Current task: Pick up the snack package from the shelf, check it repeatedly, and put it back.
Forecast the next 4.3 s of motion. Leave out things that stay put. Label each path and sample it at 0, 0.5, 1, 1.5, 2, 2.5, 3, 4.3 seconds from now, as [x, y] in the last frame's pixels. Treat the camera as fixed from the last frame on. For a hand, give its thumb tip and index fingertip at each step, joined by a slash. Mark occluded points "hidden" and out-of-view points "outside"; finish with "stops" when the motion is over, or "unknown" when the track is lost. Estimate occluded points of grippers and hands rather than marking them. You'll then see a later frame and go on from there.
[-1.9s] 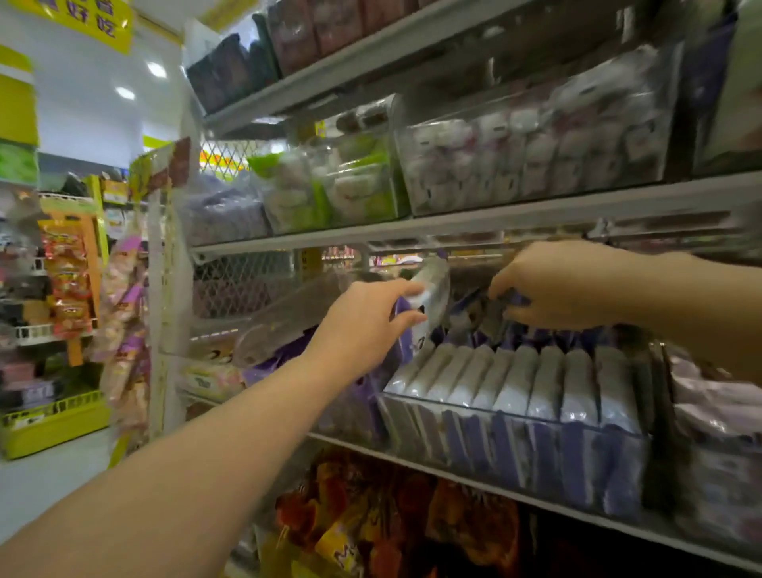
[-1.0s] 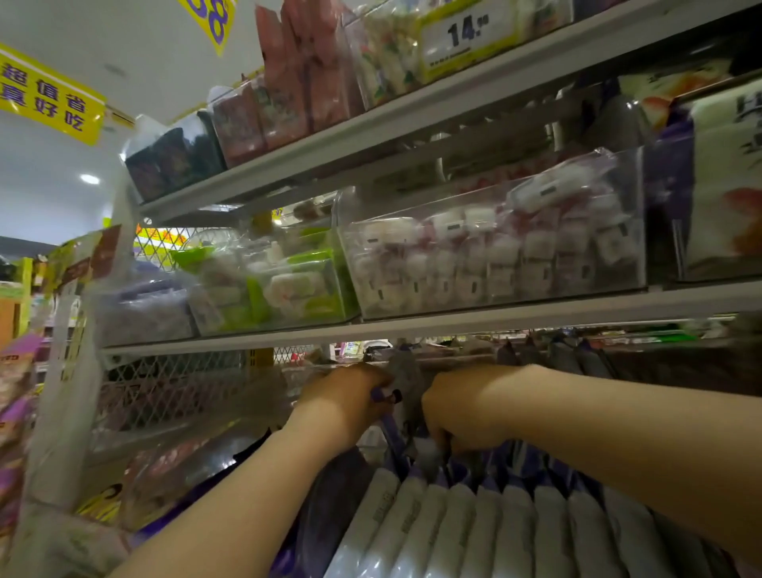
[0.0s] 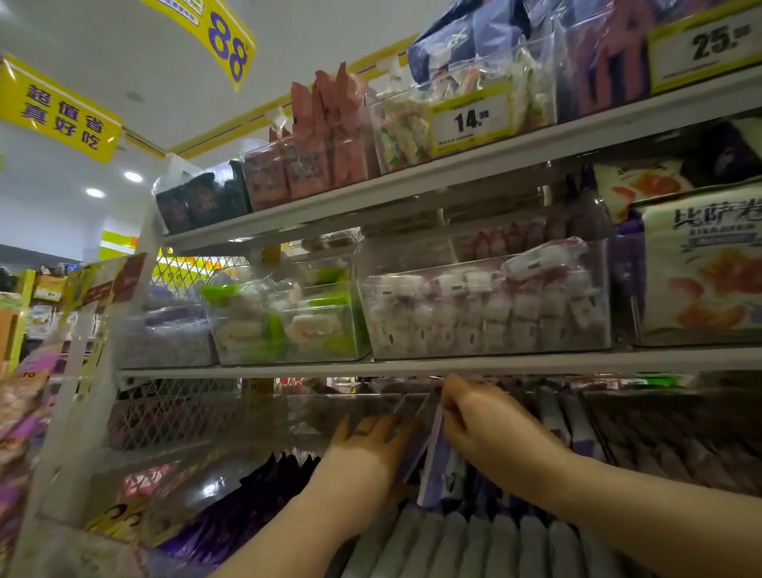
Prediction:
white and purple seaweed roll packet: [411, 439] [412, 454] [414, 470] stops
white and purple seaweed roll packet: [442, 459] [421, 457] outside outside outside outside outside outside
left hand: [406, 479]/[423, 408] [372, 464]/[377, 488] outside outside outside outside outside outside
right hand: [434, 410]/[443, 424] [448, 388]/[455, 400] outside outside outside outside outside outside

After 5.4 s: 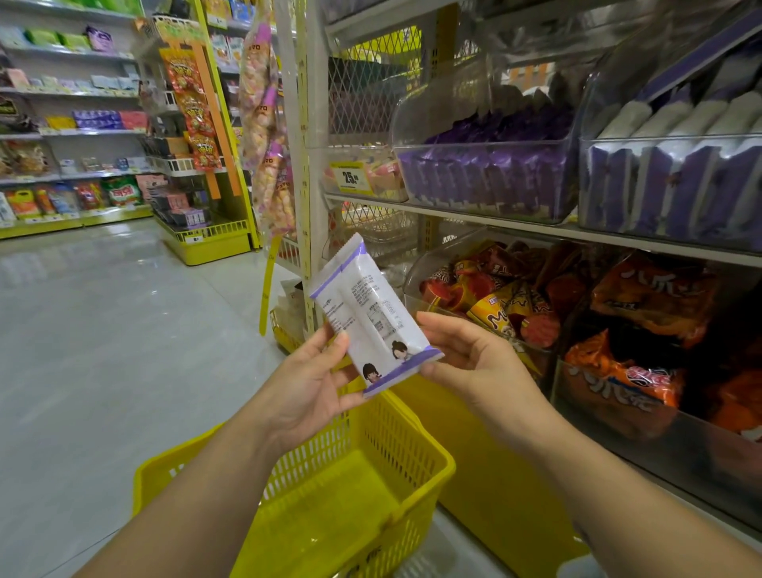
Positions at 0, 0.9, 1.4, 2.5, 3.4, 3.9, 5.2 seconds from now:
white and purple seaweed roll packet: [373, 316] [411, 344] [411, 357] [406, 375] [606, 42] outside outside
left hand: [354, 338]/[361, 311] [386, 349]/[396, 333] [409, 400]/[411, 334] [374, 359]/[387, 366] [574, 88]/[562, 22] [727, 9]/outside outside
right hand: [418, 370]/[416, 320] [417, 347]/[412, 341] [410, 362]/[413, 347] [407, 382]/[396, 355] [588, 96]/[599, 23] outside outside/[757, 57]

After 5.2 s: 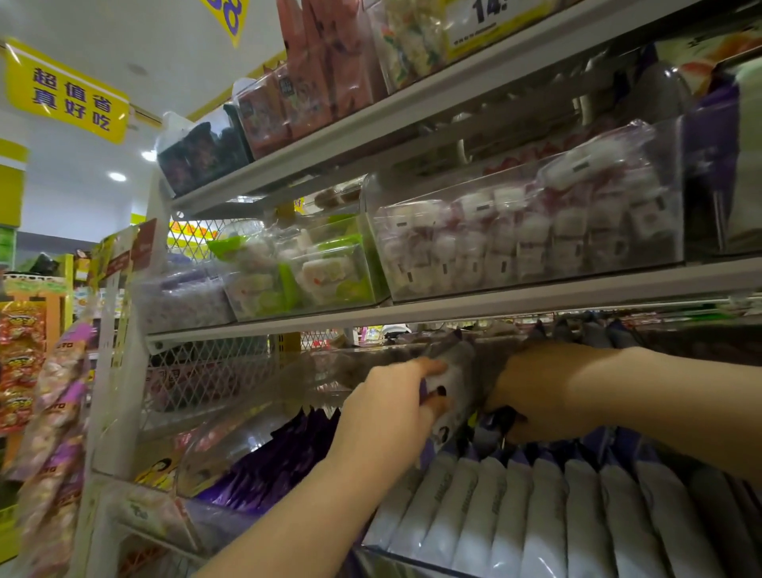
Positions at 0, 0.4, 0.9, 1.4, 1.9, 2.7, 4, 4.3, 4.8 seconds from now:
white and purple seaweed roll packet: [448, 387] [434, 359] [429, 360] [437, 360] [435, 381] [431, 417] stops
white and purple seaweed roll packet: hidden hidden hidden hidden [485, 399] outside outside outside outside
left hand: [446, 389]/[444, 348] [459, 387]/[462, 368] [452, 416]/[462, 392] [451, 409]/[468, 399] [446, 393]/[462, 397] outside outside outside outside
right hand: [502, 435]/[488, 414] [500, 433]/[488, 412] [499, 429]/[500, 414] [529, 385]/[515, 380] [516, 395]/[485, 392] outside outside outside outside

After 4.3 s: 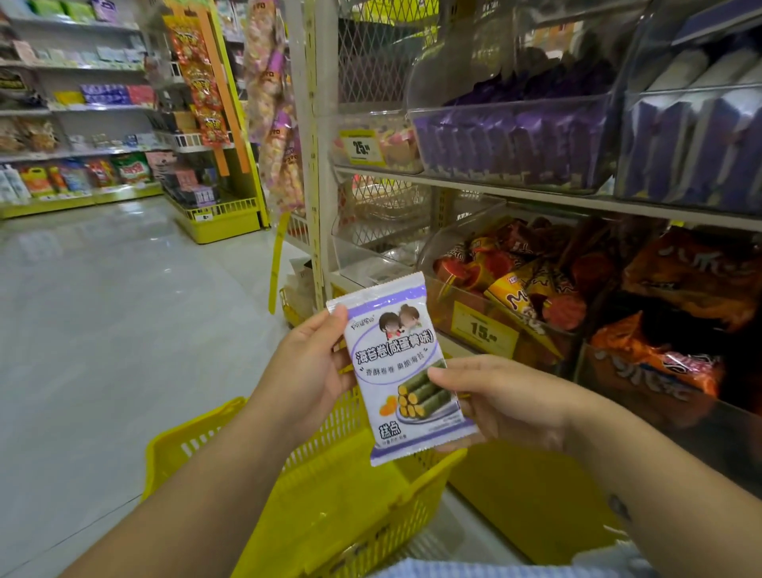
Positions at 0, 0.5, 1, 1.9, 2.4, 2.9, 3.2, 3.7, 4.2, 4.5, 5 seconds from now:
white and purple seaweed roll packet: [399, 367] [421, 329] [408, 334] [399, 328] [379, 320] [380, 323] [420, 333] [423, 345] [417, 350] [427, 332] [512, 209]
left hand: [350, 305]/[375, 307] [385, 342]/[385, 315] [397, 327]/[426, 322] [390, 345]/[395, 308] [359, 320]/[375, 298] [357, 318]/[368, 309] [394, 329]/[387, 321] [431, 393]/[413, 306] [388, 340]/[411, 332] [405, 325]/[426, 307] [497, 221]/[480, 167]
right hand: [422, 375]/[399, 390] [438, 340]/[414, 351] [422, 343]/[399, 317] [416, 364]/[417, 314] [395, 401]/[397, 298] [408, 370]/[403, 314] [434, 331]/[403, 318] [418, 352]/[407, 314] [419, 357]/[397, 330] [437, 332]/[414, 312] [525, 244]/[588, 159]

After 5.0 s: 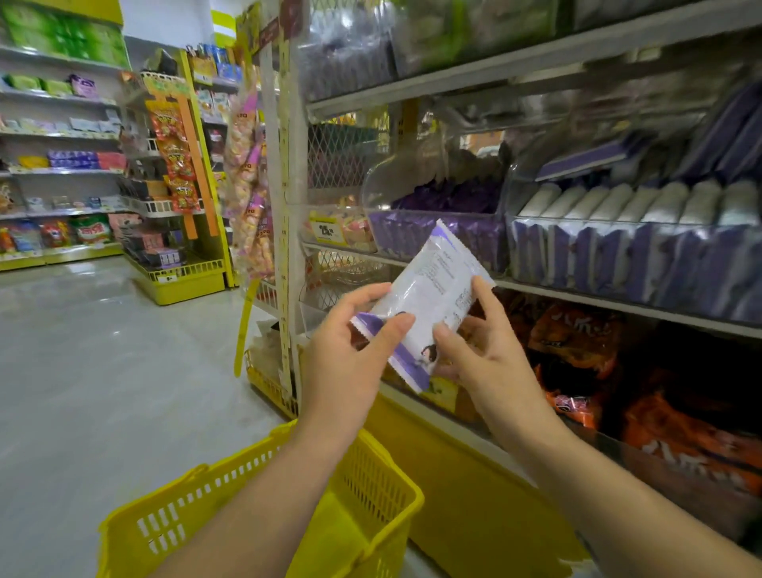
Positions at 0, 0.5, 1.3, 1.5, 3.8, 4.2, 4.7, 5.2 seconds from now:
white and purple seaweed roll packet: [424, 304] [524, 145] [551, 142] [544, 143] [585, 145] [587, 142] [613, 141] [596, 158]
white and purple seaweed roll packet: hidden hidden hidden hidden hidden hidden [681, 118] [634, 130]
left hand: [411, 315]/[398, 282] [517, 158]/[526, 111] [547, 153]/[569, 114] [544, 139]/[550, 116] [603, 167]/[617, 149] [602, 169]/[620, 149] [621, 155]/[633, 148] [583, 146]/[597, 196]
right hand: [436, 325]/[473, 269] [604, 152]/[591, 136] [583, 114]/[568, 84] [573, 113]/[559, 77] [631, 160]/[629, 163] [652, 113]/[636, 128] [725, 114]/[691, 95] [696, 115]/[689, 121]

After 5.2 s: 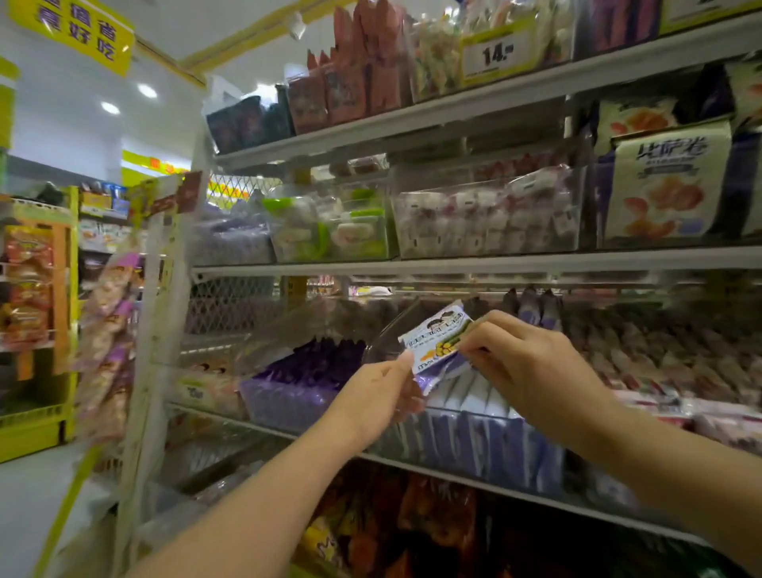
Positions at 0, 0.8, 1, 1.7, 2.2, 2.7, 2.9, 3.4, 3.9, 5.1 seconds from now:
white and purple seaweed roll packet: [435, 338] [419, 359] stops
white and purple seaweed roll packet: [438, 346] [246, 524] outside outside outside outside outside outside outside outside
left hand: [410, 349]/[427, 388] [223, 566]/[230, 534] outside outside outside outside outside outside outside outside
right hand: [467, 348]/[466, 348] [275, 519]/[277, 489] [240, 568]/[229, 562] outside outside outside outside outside outside outside

